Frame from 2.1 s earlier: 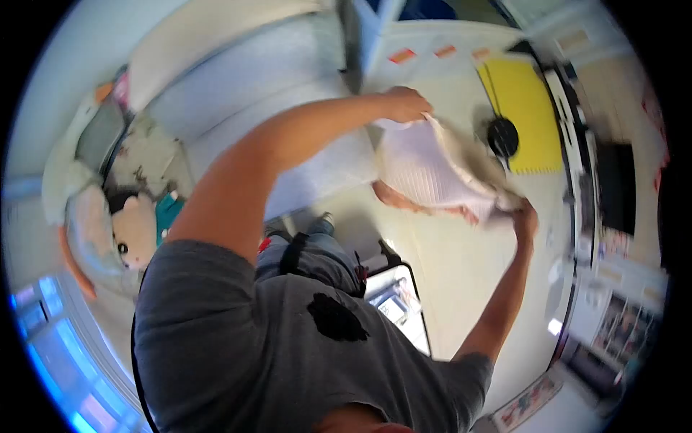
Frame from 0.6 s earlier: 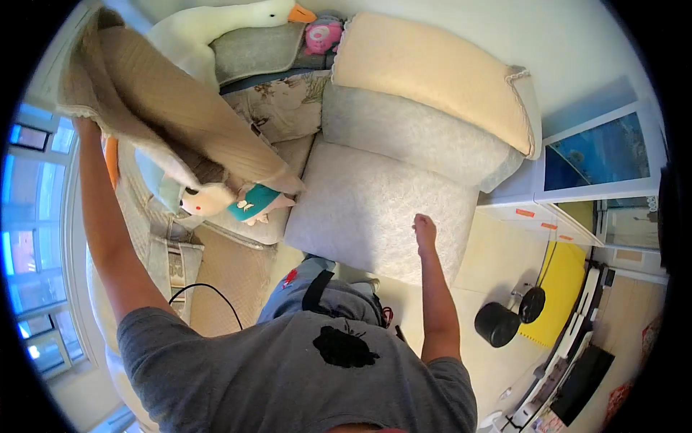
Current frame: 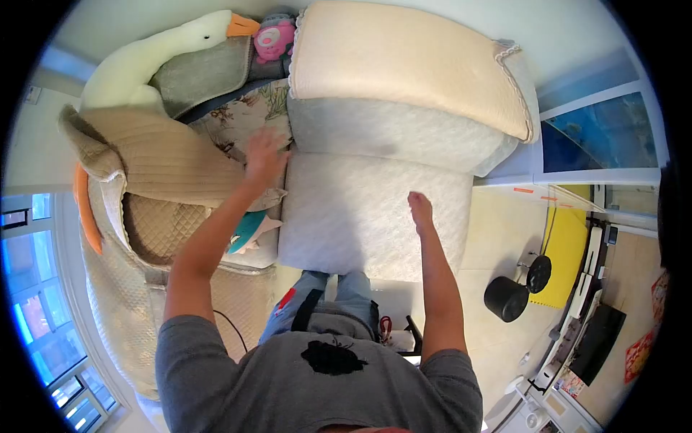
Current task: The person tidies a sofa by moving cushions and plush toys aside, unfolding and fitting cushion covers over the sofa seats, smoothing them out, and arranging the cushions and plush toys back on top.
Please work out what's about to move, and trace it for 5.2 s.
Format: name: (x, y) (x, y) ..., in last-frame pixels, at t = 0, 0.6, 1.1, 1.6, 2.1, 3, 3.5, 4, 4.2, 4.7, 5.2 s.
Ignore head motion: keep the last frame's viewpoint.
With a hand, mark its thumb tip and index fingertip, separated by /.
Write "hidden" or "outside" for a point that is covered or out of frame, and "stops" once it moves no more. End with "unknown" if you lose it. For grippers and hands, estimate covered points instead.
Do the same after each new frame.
long back cushion with patterned band: (395, 132) (384, 136) (379, 135) (378, 136) (378, 136) (378, 159) (388, 175) (392, 191) (390, 196) (385, 203) (382, 222)
left hand: (281, 153)/(281, 133) (337, 95)/(354, 75) (328, 110)/(317, 92) (332, 96)/(324, 77) (327, 91)/(319, 73) (327, 156)/(307, 147) (290, 170)/(270, 170) (281, 196)/(288, 200) (282, 201)/(284, 206) (282, 209)/(284, 211) (254, 199)/(257, 200)
right hand: (408, 196)/(411, 193) (408, 125)/(426, 106) (412, 112)/(424, 97) (417, 104)/(424, 92) (420, 108)/(426, 93) (417, 150)/(428, 135) (420, 199)/(430, 181) (449, 228)/(449, 221) (475, 239)/(486, 239) (488, 231)/(494, 237) (509, 249)/(514, 252)

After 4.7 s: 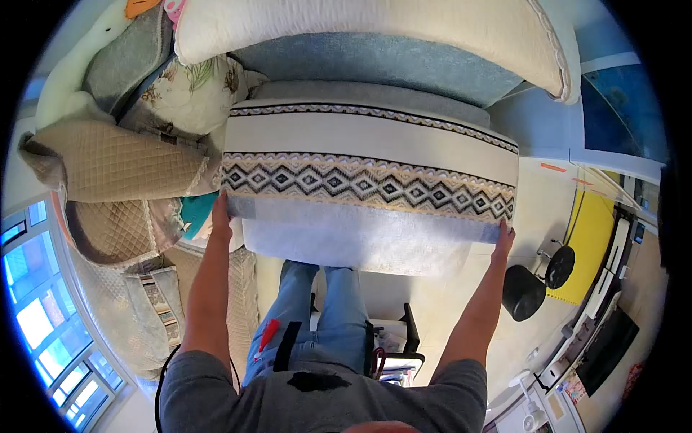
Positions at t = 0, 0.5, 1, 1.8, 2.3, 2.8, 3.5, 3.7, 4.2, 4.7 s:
long back cushion with patterned band: (368, 175) (349, 213) (332, 242) (359, 245) (351, 232) (342, 259) (328, 270) (306, 285) (221, 314) (187, 301)
left hand: (223, 193)/(229, 194) (162, 195)/(171, 194) (203, 230)/(184, 211) (214, 292)/(208, 263) (211, 286)/(204, 249) (196, 262)/(194, 259) (192, 269)/(192, 272) (182, 293)/(180, 295) (156, 360)/(160, 360) (159, 365)/(165, 367)
right hand: (503, 221)/(510, 227) (528, 254)/(534, 256) (433, 278)/(458, 268) (238, 331)/(227, 323) (458, 336)/(467, 334) (500, 286)/(506, 272) (516, 264)/(513, 263) (508, 279)/(505, 273) (285, 280)/(312, 267) (164, 304)/(158, 286)

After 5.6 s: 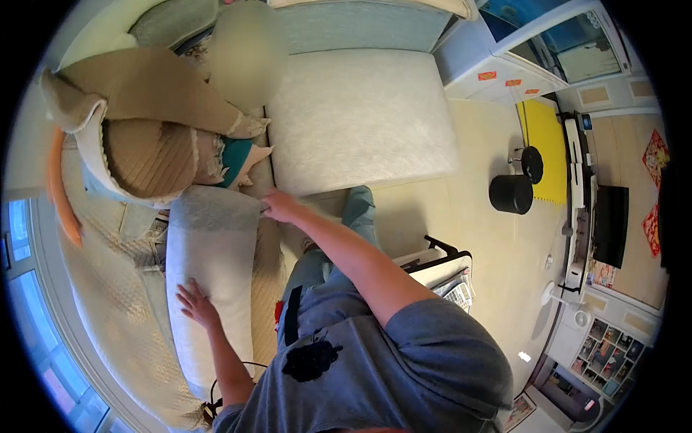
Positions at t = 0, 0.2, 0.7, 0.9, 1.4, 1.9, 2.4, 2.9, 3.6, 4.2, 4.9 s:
long back cushion with patterned band: (214, 281) (214, 281) (219, 285) (213, 295) (207, 276) (225, 232) stops
large grey seat cushion: (359, 117) (359, 117) (359, 117) (359, 117) (359, 117) (359, 117) (360, 113) (363, 117) (367, 141) (365, 142) (376, 137)
left hand: (205, 298)/(192, 280) (204, 298)/(191, 279) (221, 284)/(198, 270) (216, 274)/(191, 261) (257, 218)/(246, 200) (278, 187)/(268, 190) (279, 165)/(275, 176) (270, 165)/(272, 171) (280, 198)/(284, 207) (283, 174)/(291, 177) (298, 154)/(312, 156)
right hand: (267, 214)/(264, 200) (325, 194)/(330, 188) (380, 207)/(383, 201) (384, 213)/(387, 207) (371, 200)/(372, 194) (420, 182)/(427, 179) (451, 156)/(458, 156) (460, 148)/(458, 155) (444, 179)/(456, 179) (421, 187)/(440, 195) (416, 197)/(433, 201)

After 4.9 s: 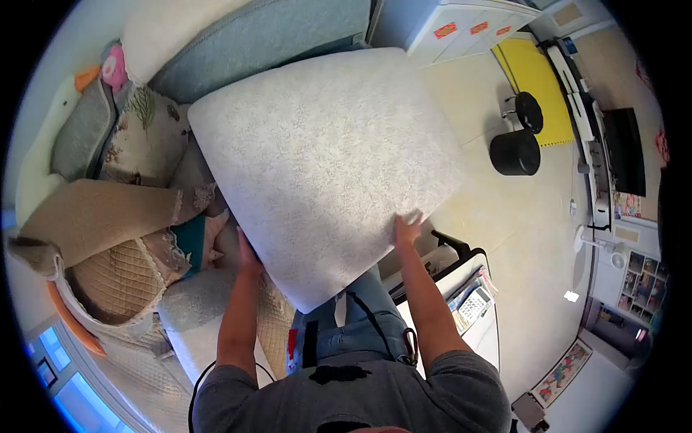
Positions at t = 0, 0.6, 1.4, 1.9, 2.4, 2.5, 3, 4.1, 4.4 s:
large grey seat cushion: (327, 165) (336, 161) (338, 151) (334, 160) (291, 197) (285, 200) (314, 160) (317, 129) (327, 132)
left hand: (240, 227)/(259, 218) (245, 216)/(263, 207) (241, 206)/(258, 197) (193, 188)/(218, 184) (139, 243)/(162, 232) (129, 236)/(152, 224) (156, 201)/(116, 115) (304, 59)/(214, 6) (379, 59)/outside
right hand: (397, 217)/(420, 212) (381, 236)/(391, 219) (396, 235)/(393, 243) (388, 253)/(387, 259) (337, 317)/(338, 323) (332, 322)/(332, 327) (316, 308)/(315, 317) (397, 220)/(399, 213) (446, 64)/(458, 43)

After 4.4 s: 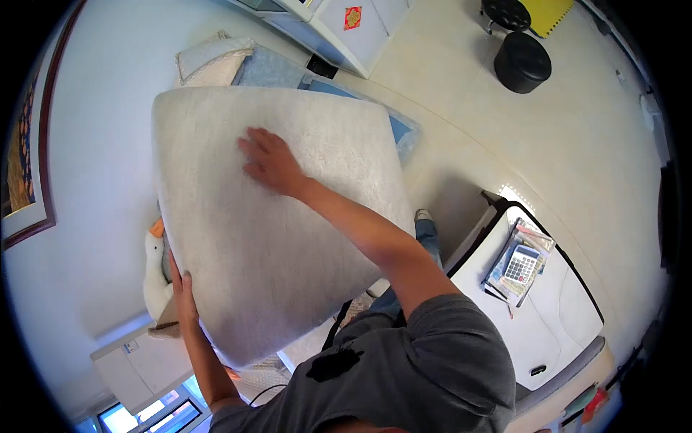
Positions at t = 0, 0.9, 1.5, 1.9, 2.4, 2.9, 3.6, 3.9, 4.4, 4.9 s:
large grey seat cushion: (276, 211) (273, 225) (276, 229) (288, 241) (326, 258) (336, 254) (332, 205) (327, 189) (329, 178) (328, 181)
left hand: (188, 271)/(174, 252) (200, 302)/(185, 285) (198, 303)/(187, 290) (209, 313)/(209, 304) (260, 329)/(267, 321) (278, 326)/(290, 317) (287, 282)/(298, 274) (282, 273)/(292, 267) (336, 276)/(338, 289) (345, 263)/(353, 264)
right hand: (258, 164)/(254, 140) (280, 106)/(278, 92) (393, 224)/(398, 221) (403, 253)/(397, 260) (420, 260)/(403, 254) (429, 240)/(413, 233) (422, 177)/(410, 175) (388, 177)/(378, 183) (370, 184)/(364, 192) (402, 172)/(406, 174)

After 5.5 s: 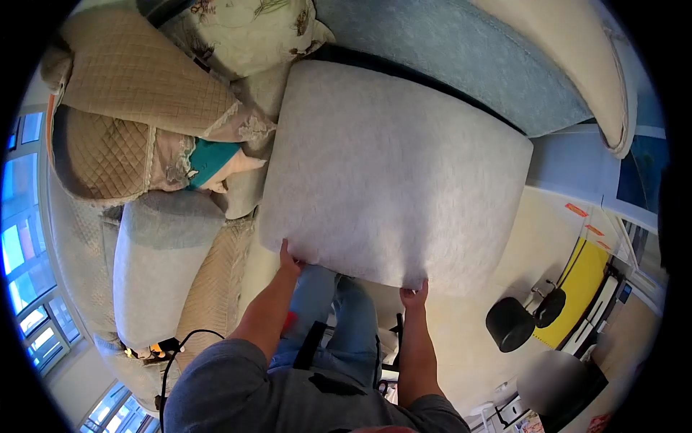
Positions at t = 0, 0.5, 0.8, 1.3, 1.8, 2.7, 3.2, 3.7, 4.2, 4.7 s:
long back cushion with patterned band: (162, 265) (162, 265) (162, 265) (162, 265) (162, 265) (162, 265) (162, 265) (158, 270) (163, 284) (177, 298)
large grey seat cushion: (391, 175) (394, 165) (397, 167) (402, 166) (399, 170) (391, 163) (382, 158) stops
left hand: (284, 238)/(297, 244) (282, 217)/(290, 226) (297, 206)/(288, 210) (336, 198)/(320, 186) (328, 217)/(306, 202) (357, 228)/(340, 217) (204, 259)/(180, 248) (133, 272)/(112, 256) (147, 304)/(120, 282) (147, 340)/(129, 322)
right hand: (428, 278)/(416, 276) (423, 263)/(410, 260) (415, 266)/(413, 271) (493, 248)/(504, 246) (505, 221)/(500, 224) (461, 233)/(482, 221) (445, 267)/(445, 260) (303, 252)/(307, 239) (156, 253)/(136, 233) (161, 252)/(149, 240)

